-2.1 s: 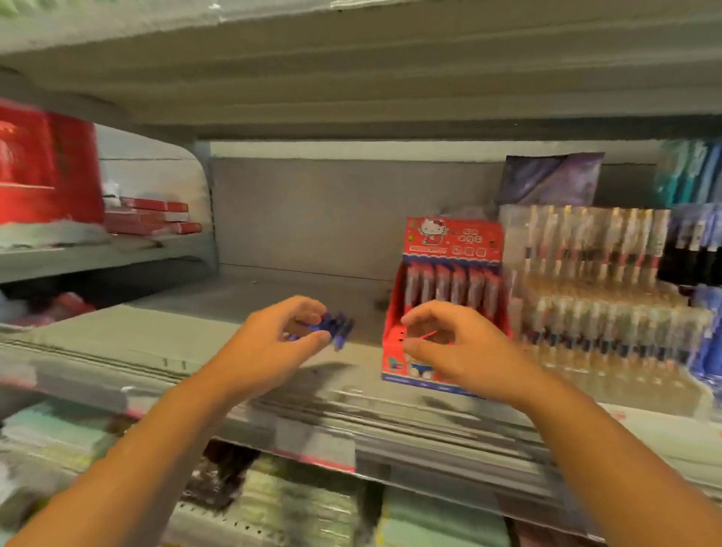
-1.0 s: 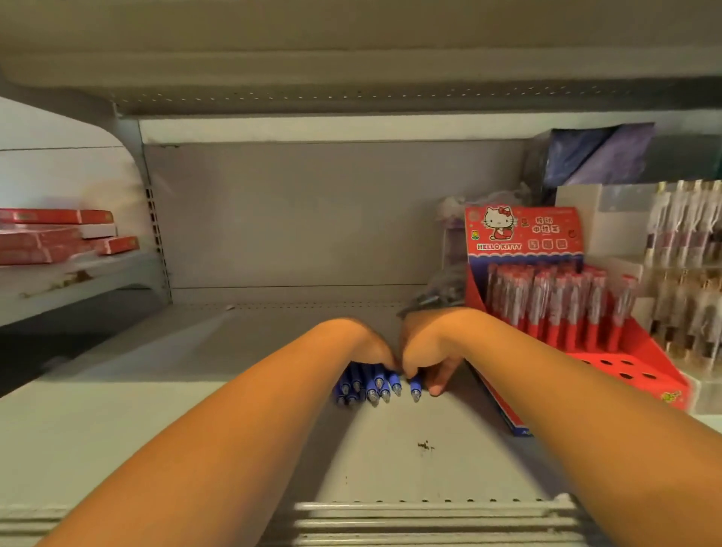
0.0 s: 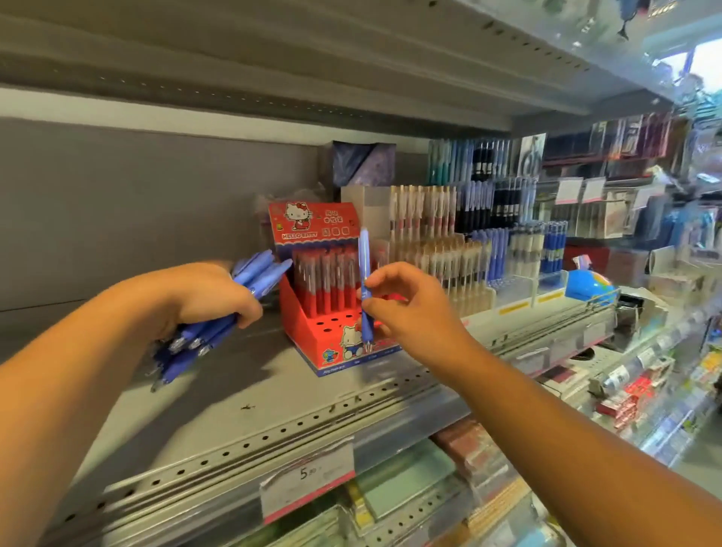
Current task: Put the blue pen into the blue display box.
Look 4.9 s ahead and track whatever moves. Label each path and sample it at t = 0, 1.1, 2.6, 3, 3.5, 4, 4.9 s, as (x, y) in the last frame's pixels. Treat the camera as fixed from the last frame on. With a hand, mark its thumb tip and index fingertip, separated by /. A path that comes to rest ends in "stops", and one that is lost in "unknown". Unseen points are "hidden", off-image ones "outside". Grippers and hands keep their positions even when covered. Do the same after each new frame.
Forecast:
bunch of blue pens: (220, 316) (508, 231) (510, 256) stops
blue pen: (365, 289) (537, 251) (509, 250) (508, 249) (512, 249) (511, 248) hidden
left hand: (247, 325)/(232, 323) (524, 238)/(518, 222) (515, 260)/(517, 240) (521, 258)/(524, 236) (512, 261)/(519, 239) (519, 257)/(529, 232) (516, 251)/(522, 230)
right hand: (365, 302)/(366, 289) (532, 246)/(525, 239) (503, 253)/(503, 222) (510, 252)/(503, 225) (504, 251)/(503, 225) (507, 253)/(504, 229) (523, 232)/(535, 204)

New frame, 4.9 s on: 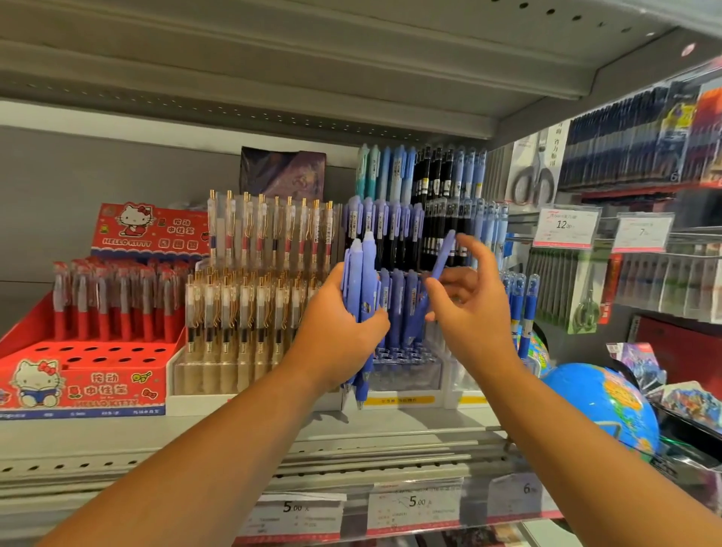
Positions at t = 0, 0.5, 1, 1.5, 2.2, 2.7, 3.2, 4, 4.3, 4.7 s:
bunch of blue pens: (360, 311) (356, 307) (354, 309) (343, 319) (324, 303) (331, 306) (330, 310) (343, 315) (322, 301) (322, 302)
blue pen: (430, 289) (427, 296) (423, 303) hidden hidden hidden hidden hidden hidden hidden
blue pen: hidden hidden hidden hidden (394, 301) (374, 309) (359, 317) hidden hidden hidden
blue pen: hidden hidden hidden hidden hidden hidden hidden (364, 321) (371, 315) (402, 303)
left hand: (385, 306)/(382, 273) (379, 302)/(371, 269) (379, 304)/(373, 270) (374, 311)/(370, 273) (342, 300)/(328, 246) (347, 306)/(342, 260) (349, 307)/(348, 260) (370, 313)/(363, 263) (346, 291)/(331, 261) (349, 290)/(332, 251)
right hand: (428, 279)/(454, 236) (417, 293)/(435, 234) (429, 303)/(427, 253) (368, 301)/(370, 305) (422, 267)/(423, 257) (385, 280)/(392, 257) (363, 315)/(361, 261) (369, 302)/(363, 306) (401, 282)/(388, 281) (433, 269)/(427, 255)

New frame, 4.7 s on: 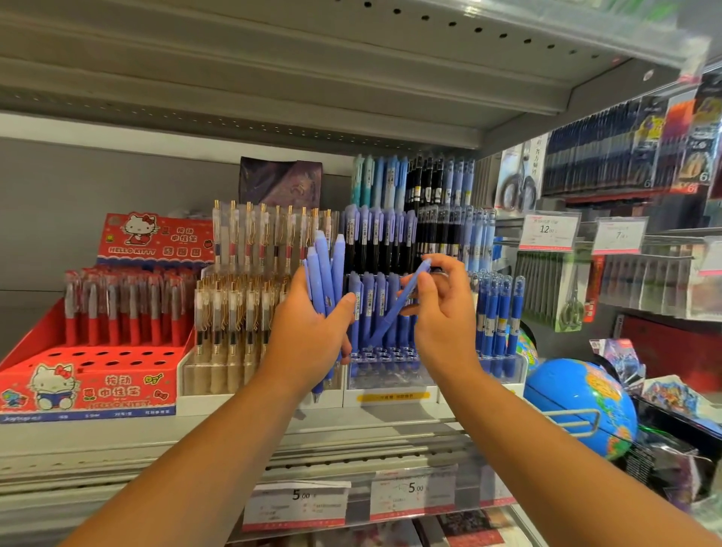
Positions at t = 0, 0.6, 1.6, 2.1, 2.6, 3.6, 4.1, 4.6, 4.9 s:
bunch of blue pens: (324, 305) (335, 309) (347, 313) (337, 312) (340, 314) (334, 317) (337, 325) (328, 322) (326, 320)
blue pen: (398, 305) (370, 316) hidden hidden hidden hidden hidden hidden hidden
blue pen: hidden hidden (371, 299) (400, 298) (391, 317) (388, 319) hidden hidden hidden
blue pen: hidden hidden hidden hidden hidden hidden (356, 319) (389, 305) (422, 297)
left hand: (348, 293)/(332, 257) (359, 299)/(340, 266) (373, 312)/(360, 267) (355, 308)/(348, 270) (355, 311)/(354, 284) (350, 319)/(347, 293) (355, 325)/(363, 317) (350, 313)/(353, 315) (346, 311)/(351, 292)
right hand: (426, 273)/(420, 260) (375, 293)/(374, 270) (385, 278)/(382, 264) (400, 272)/(409, 244) (389, 294)/(392, 271) (386, 294)/(385, 262) (370, 304)/(369, 291) (418, 267)/(417, 253) (435, 259)/(443, 241)

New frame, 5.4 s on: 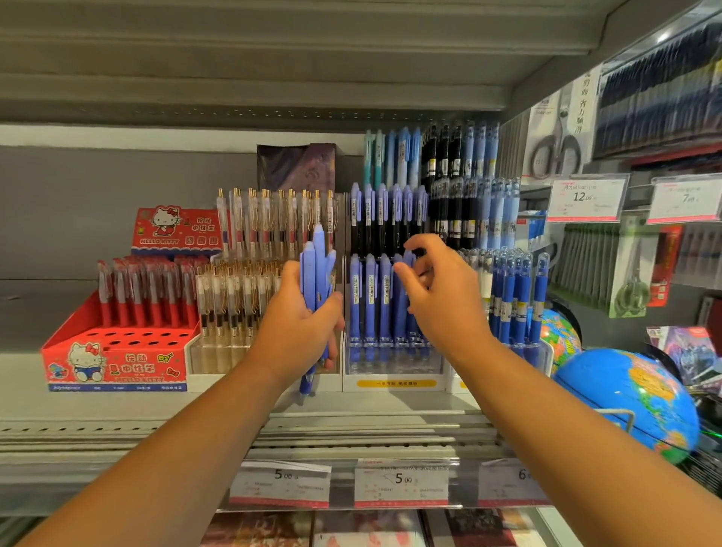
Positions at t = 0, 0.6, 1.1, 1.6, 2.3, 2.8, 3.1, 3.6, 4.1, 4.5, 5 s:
bunch of blue pens: (316, 305) (318, 304) (325, 307) (321, 304) (328, 310) (326, 309) (332, 306) (329, 307) (322, 298) stops
blue pen: hidden (341, 288) (349, 303) (375, 290) (419, 280) (417, 303) (413, 299) hidden hidden hidden hidden
blue pen: hidden hidden hidden hidden hidden hidden hidden (339, 297) (352, 311) (428, 271) (429, 300)
left hand: (338, 288)/(331, 258) (341, 292)/(333, 241) (355, 296)/(347, 255) (343, 290)/(340, 278) (349, 297)/(347, 280) (347, 295)/(343, 256) (355, 301)/(359, 282) (358, 299)/(350, 272) (343, 286)/(343, 278) (348, 288)/(352, 284) (346, 289)/(345, 289)
right hand: (400, 260)/(402, 246) (396, 274)/(398, 252) (353, 288)/(358, 286) (405, 261)/(410, 239) (432, 247)/(418, 221) (425, 286)/(412, 252) (408, 280)/(404, 242) (356, 292)/(344, 276) (380, 267)/(380, 265) (438, 217)/(448, 215) (421, 255)/(431, 250)

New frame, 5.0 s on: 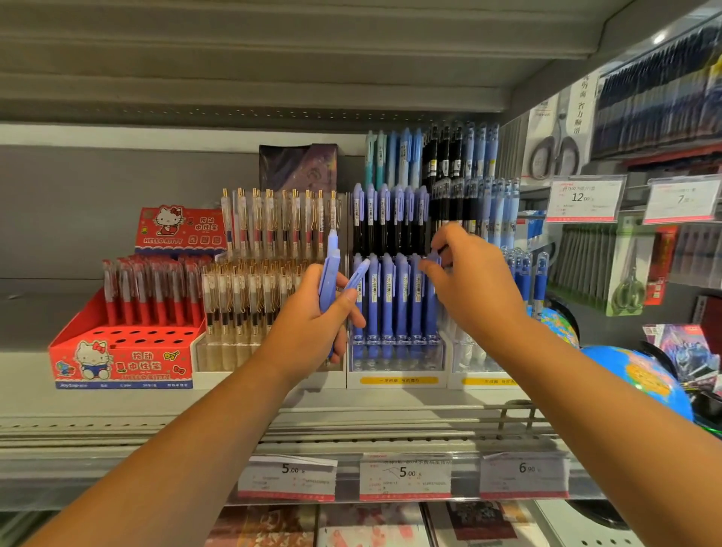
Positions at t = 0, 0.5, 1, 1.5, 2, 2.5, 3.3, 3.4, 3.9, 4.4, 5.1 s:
bunch of blue pens: (332, 295) (331, 294) (326, 291) (319, 286) (323, 278) (321, 277) (339, 288) (340, 287) (339, 279) (351, 311) (354, 309)
blue pen: (351, 286) (351, 286) (352, 289) (384, 285) (382, 280) (359, 303) hidden hidden hidden hidden hidden
blue pen: hidden hidden hidden hidden hidden (329, 261) (357, 295) (359, 296) (400, 284) (374, 297) (372, 300)
left hand: (350, 288)/(349, 288) (349, 285)/(351, 286) (350, 285)/(358, 277) (337, 276)/(346, 277) (330, 288)/(348, 272) (330, 274)/(344, 255) (352, 290)/(365, 281) (352, 291)/(366, 285) (334, 287)/(358, 295) (358, 296)/(359, 271) (358, 298)/(353, 274)
right hand: (424, 255)/(433, 250) (443, 257)/(434, 247) (352, 279)/(354, 279) (391, 242)/(409, 221) (381, 241)/(399, 220) (348, 290)/(355, 260) (372, 258)/(370, 239) (376, 258)/(374, 240) (408, 243)/(418, 220) (368, 263)/(377, 242) (374, 262)/(375, 255)

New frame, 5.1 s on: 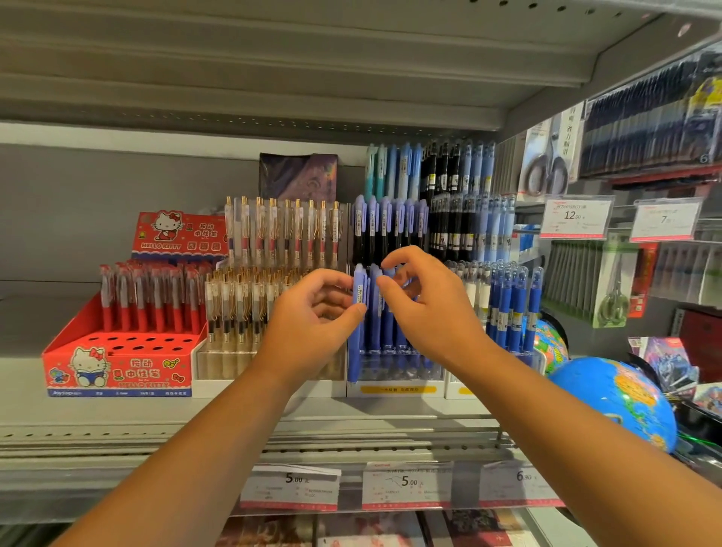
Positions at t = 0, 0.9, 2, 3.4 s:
left hand: (362, 308)/(357, 285) (389, 325)/(377, 262) (394, 309)/(396, 251) (129, 274)/(116, 253)
right hand: (378, 273)/(379, 266) (428, 253)/(440, 239) (395, 298)/(404, 255) (190, 314)/(200, 263)

